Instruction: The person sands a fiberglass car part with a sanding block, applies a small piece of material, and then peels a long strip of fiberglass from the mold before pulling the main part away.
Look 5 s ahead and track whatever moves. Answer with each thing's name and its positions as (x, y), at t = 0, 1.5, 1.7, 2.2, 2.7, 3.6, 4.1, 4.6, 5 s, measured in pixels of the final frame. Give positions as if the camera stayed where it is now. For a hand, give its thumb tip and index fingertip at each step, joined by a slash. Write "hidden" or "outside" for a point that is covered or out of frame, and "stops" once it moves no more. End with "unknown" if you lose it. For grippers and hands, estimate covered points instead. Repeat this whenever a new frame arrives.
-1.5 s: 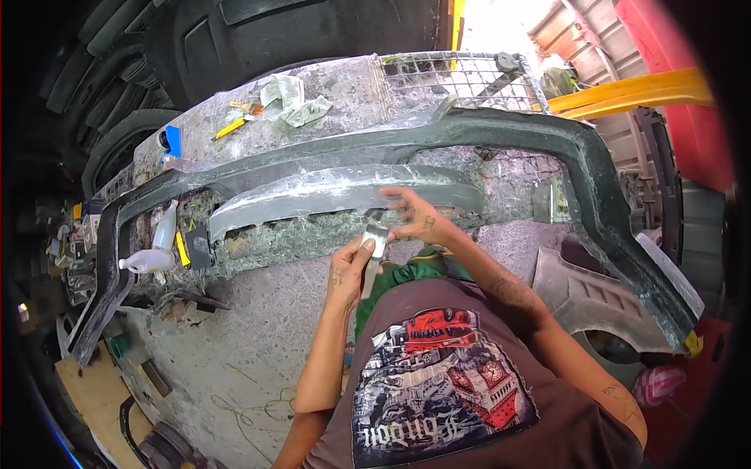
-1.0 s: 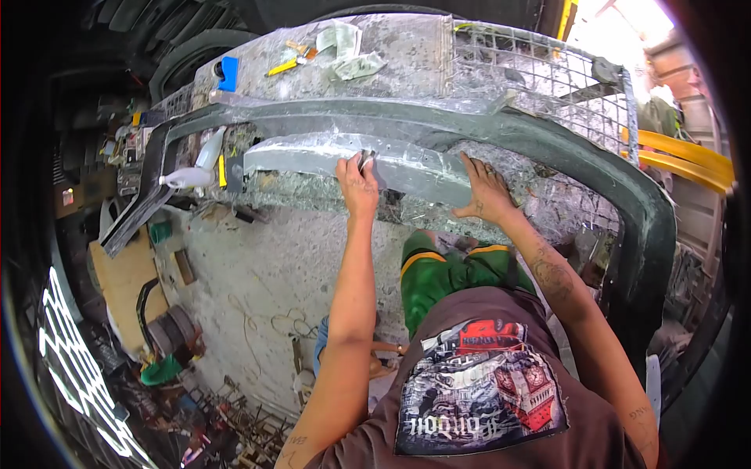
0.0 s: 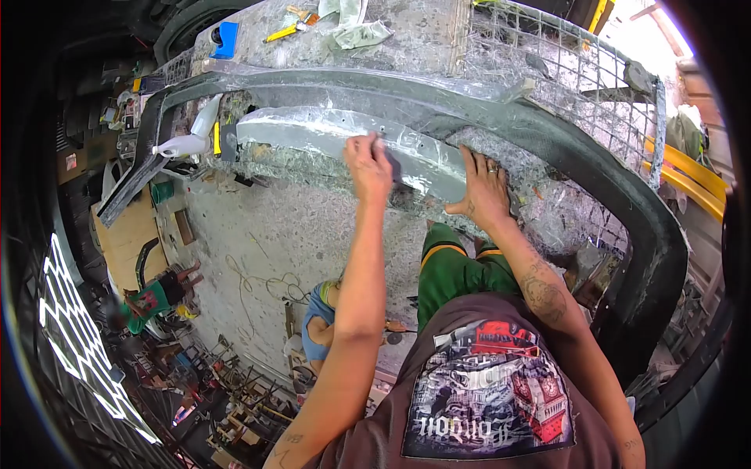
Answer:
small dark sanding block: (378, 141) (376, 142) (431, 168) (444, 174) (454, 173) (315, 165) (264, 112) (257, 109) (251, 116)
long curved grey fiberglass panel: (358, 132) (358, 133) (366, 141) (392, 152) (385, 151) (377, 152) (315, 137) (332, 138) (323, 139)
left hand: (380, 143)/(374, 137) (377, 146)/(374, 136) (424, 166)/(420, 158) (443, 167)/(446, 158) (454, 184)/(458, 171) (323, 164)/(314, 159) (253, 112)/(244, 106) (241, 101)/(222, 92) (307, 172)/(291, 137)
right hand: (452, 207)/(465, 144) (450, 210)/(466, 146) (451, 214)/(467, 148) (476, 230)/(498, 166) (474, 229)/(498, 169) (476, 231)/(497, 168) (414, 178)/(438, 134) (415, 197)/(411, 202) (420, 179)/(414, 177)

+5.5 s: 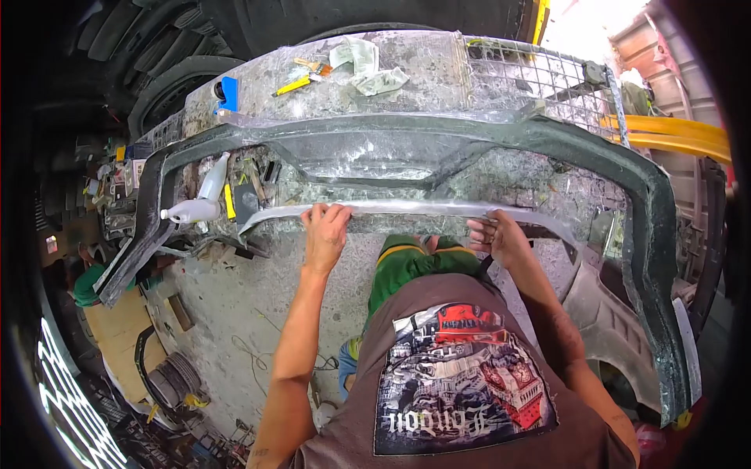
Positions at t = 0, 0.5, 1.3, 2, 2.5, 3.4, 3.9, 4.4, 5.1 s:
long curved grey fiberglass panel: (411, 208) (513, 115) (282, 84) (331, 113) (345, 122) (393, 115) (379, 114) (372, 114) (392, 116)
left hand: (344, 218)/(349, 209) (347, 210)/(338, 189) (319, 81)/(328, 97) (375, 102)/(386, 112) (219, 104)/(210, 103) (338, 124)/(358, 110) (339, 120)/(359, 112) (336, 121)/(356, 109) (371, 125)/(384, 101)
right hand: (492, 212)/(479, 218) (553, 144)/(510, 152) (466, 123)/(448, 99) (497, 117)/(480, 105) (494, 124)/(478, 112) (495, 123)/(481, 114) (458, 124)/(457, 111) stops

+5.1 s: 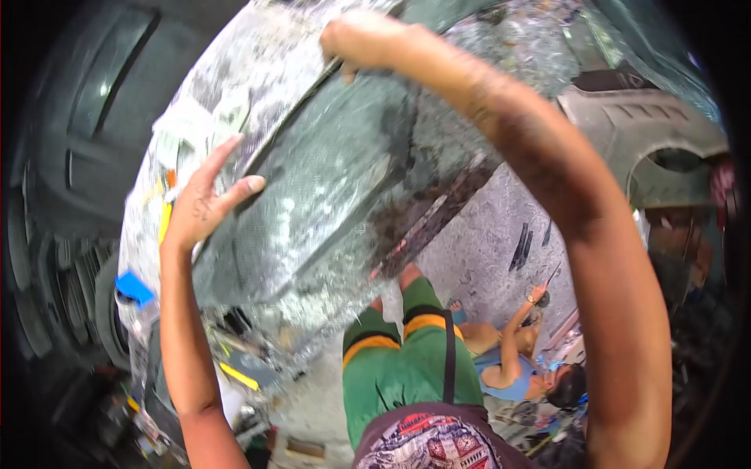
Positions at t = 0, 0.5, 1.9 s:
long curved grey fiberglass panel: (268, 143) (289, 116) (299, 112)
left hand: (254, 181)/(240, 137) (272, 141)/(287, 104) (268, 148)/(287, 110)
right hand: (350, 66)/(330, 56) (417, 35)/(441, 0) outside

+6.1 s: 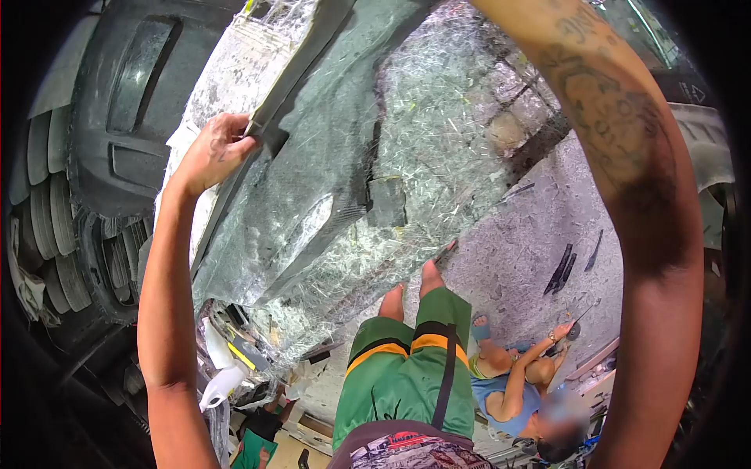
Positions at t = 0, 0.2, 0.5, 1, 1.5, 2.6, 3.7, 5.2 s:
long curved grey fiberglass panel: hidden (262, 116) (263, 115) (255, 125) (260, 108) (270, 134) (261, 124) hidden

